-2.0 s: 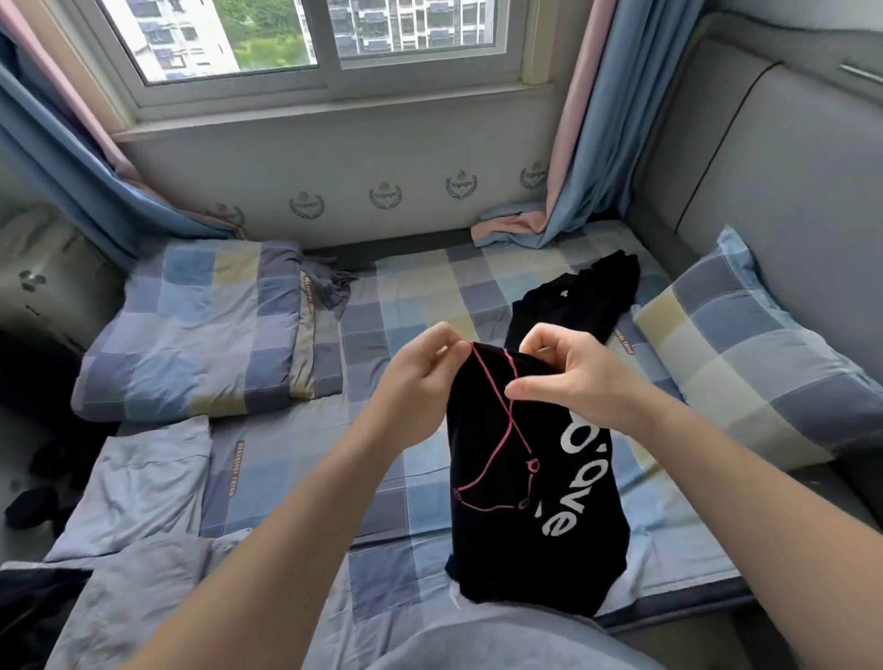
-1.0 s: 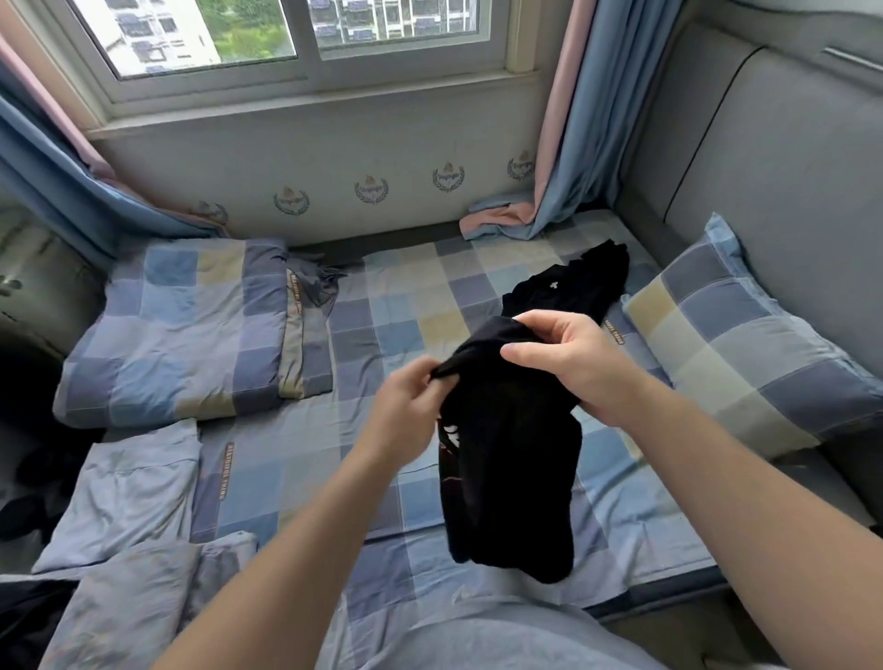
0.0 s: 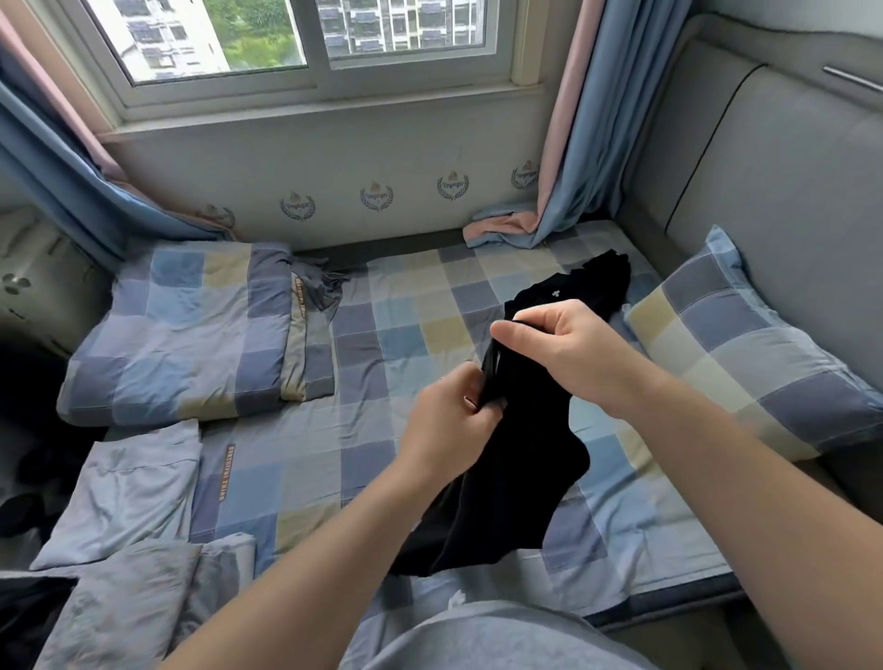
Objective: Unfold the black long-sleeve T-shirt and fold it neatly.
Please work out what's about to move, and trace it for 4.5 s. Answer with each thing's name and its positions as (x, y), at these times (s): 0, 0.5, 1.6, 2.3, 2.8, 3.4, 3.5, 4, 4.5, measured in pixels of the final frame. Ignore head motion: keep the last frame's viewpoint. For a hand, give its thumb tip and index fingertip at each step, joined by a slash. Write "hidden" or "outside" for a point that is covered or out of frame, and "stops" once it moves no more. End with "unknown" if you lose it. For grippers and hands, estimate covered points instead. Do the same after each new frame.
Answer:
black long-sleeve T-shirt: (510, 470) (496, 435) (272, 393) (261, 613) outside (436, 644) (419, 549) (398, 449) (416, 479)
left hand: (502, 400)/(489, 401) (384, 337)/(403, 332) (146, 271)/(134, 287) (53, 455)/(20, 472) outside (220, 418)/(214, 433) (255, 375)/(251, 389) (342, 357)/(340, 359) (413, 464)/(410, 442)
right hand: (491, 323)/(521, 360) (569, 322)/(579, 322) (414, 252)/(401, 262) (385, 392)/(421, 382) outside (562, 358)/(572, 383) (523, 330)/(533, 354) (449, 345)/(447, 347) (483, 454)/(494, 432)

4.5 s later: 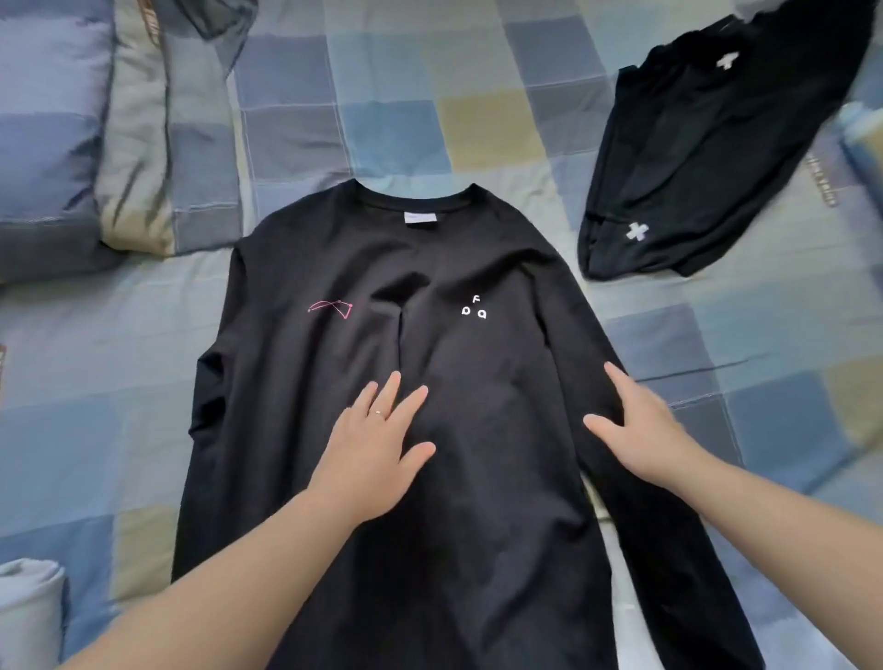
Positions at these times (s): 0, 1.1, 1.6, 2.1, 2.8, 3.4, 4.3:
black long-sleeve T-shirt: (435, 463) (541, 401) (564, 404) (643, 401) (593, 373) (641, 313) (518, 401)
left hand: (431, 436)/(421, 379) (727, 353)/(693, 322) (734, 370)/(696, 329) (780, 377)/(742, 331) (749, 356)/(740, 341) (753, 277)/(749, 278) (648, 335)/(639, 314)
right hand: (586, 415)/(607, 364) (842, 393)/(853, 400) outside/(873, 383) outside (881, 412)/(870, 392) outside (820, 350)/(827, 306)

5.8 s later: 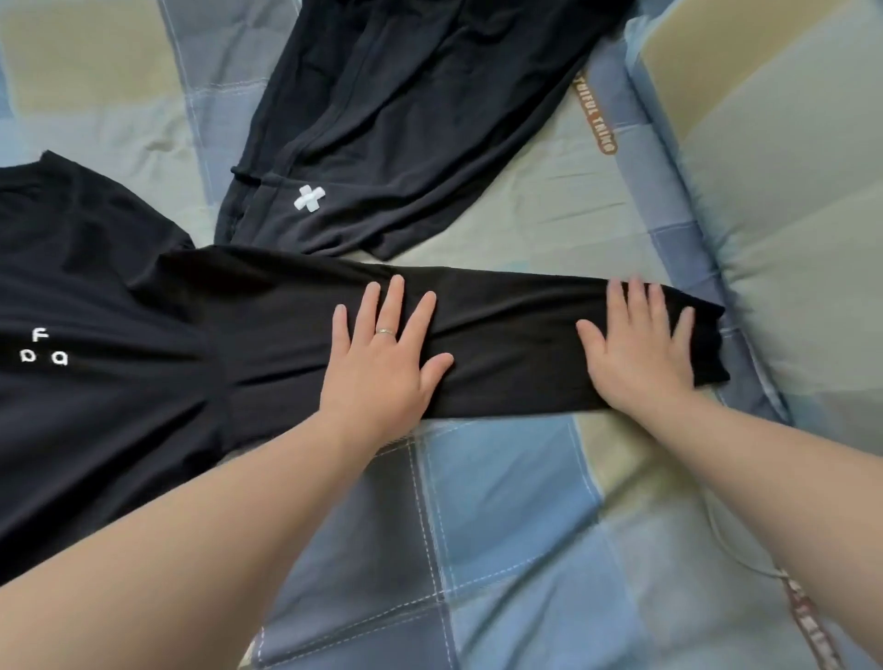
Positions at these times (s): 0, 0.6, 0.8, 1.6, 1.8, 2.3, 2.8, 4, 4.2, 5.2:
black long-sleeve T-shirt: (62, 449) (41, 484) outside outside outside outside outside outside outside outside
left hand: (446, 350)/(426, 290) (474, 379)/(471, 321) (305, 476)/(311, 408) outside outside outside outside outside outside outside
right hand: (590, 317)/(618, 280) (650, 338)/(686, 298) (455, 420)/(472, 346) outside outside outside outside outside outside outside

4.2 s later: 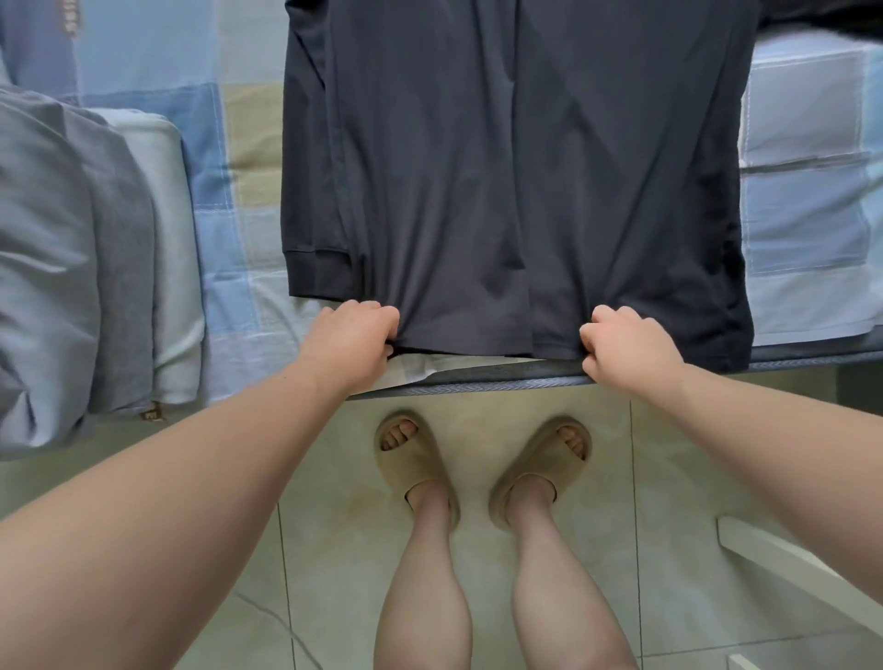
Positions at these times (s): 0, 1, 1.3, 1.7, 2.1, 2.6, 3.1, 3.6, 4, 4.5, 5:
black long-sleeve T-shirt: (538, 124) (539, 101) (543, 95) (530, 50) outside outside outside (536, 97) (536, 97) (539, 116) (526, 109)
left hand: (389, 340)/(385, 337) (314, 258)/(291, 273) (293, 213)/(291, 230) outside outside outside outside outside (327, 210)/(327, 190) (394, 339)/(394, 334) (367, 376)/(372, 372)
right hand: (593, 353)/(595, 351) (454, 339)/(466, 307) (437, 223)/(450, 226) outside outside outside outside outside (452, 201)/(461, 174) (548, 350)/(545, 337) (550, 364)/(546, 363)

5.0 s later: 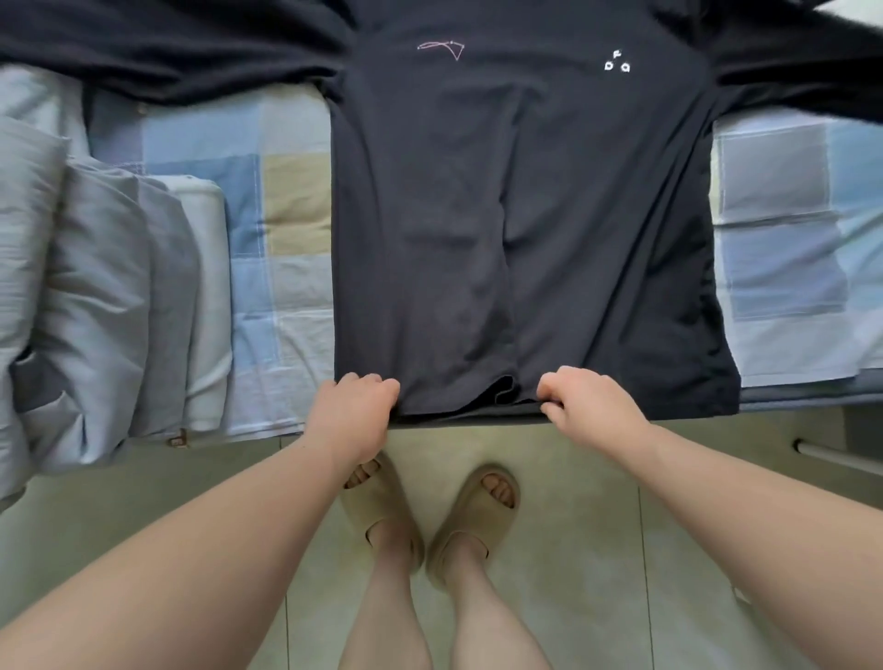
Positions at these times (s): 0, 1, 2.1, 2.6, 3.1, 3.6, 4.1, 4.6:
black long-sleeve T-shirt: (524, 173) (412, 100) (566, 144) (626, 40) (681, 57) (647, 163) (606, 172) (610, 182)
left hand: (377, 409)/(381, 405) outside outside outside outside (849, 37)/(827, 26) (784, 30)/(765, 33) outside
right hand: (547, 401)/(544, 399) (93, 81)/(101, 49) outside outside outside outside outside outside

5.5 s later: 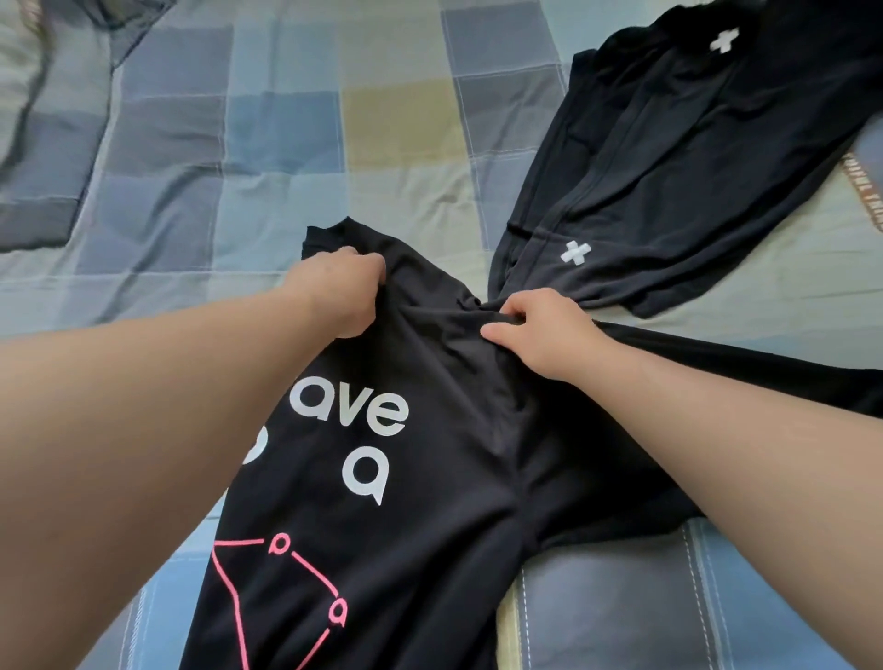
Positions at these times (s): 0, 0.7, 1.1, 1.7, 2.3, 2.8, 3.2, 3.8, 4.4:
black long-sleeve T-shirt: (400, 532) (411, 499) (406, 484) (419, 484) (435, 523) (400, 568) (375, 605) outside outside
left hand: (360, 293)/(376, 280) (337, 271)/(341, 253) (389, 248)/(369, 252) (416, 303)/(414, 263) (437, 415)/(423, 357) (370, 605)/(365, 527) outside outside outside
right hand: (481, 320)/(498, 331) (554, 302)/(558, 300) (452, 351)/(451, 306) (453, 347)/(466, 292) (530, 389)/(540, 331) (515, 543)/(519, 466) outside outside outside

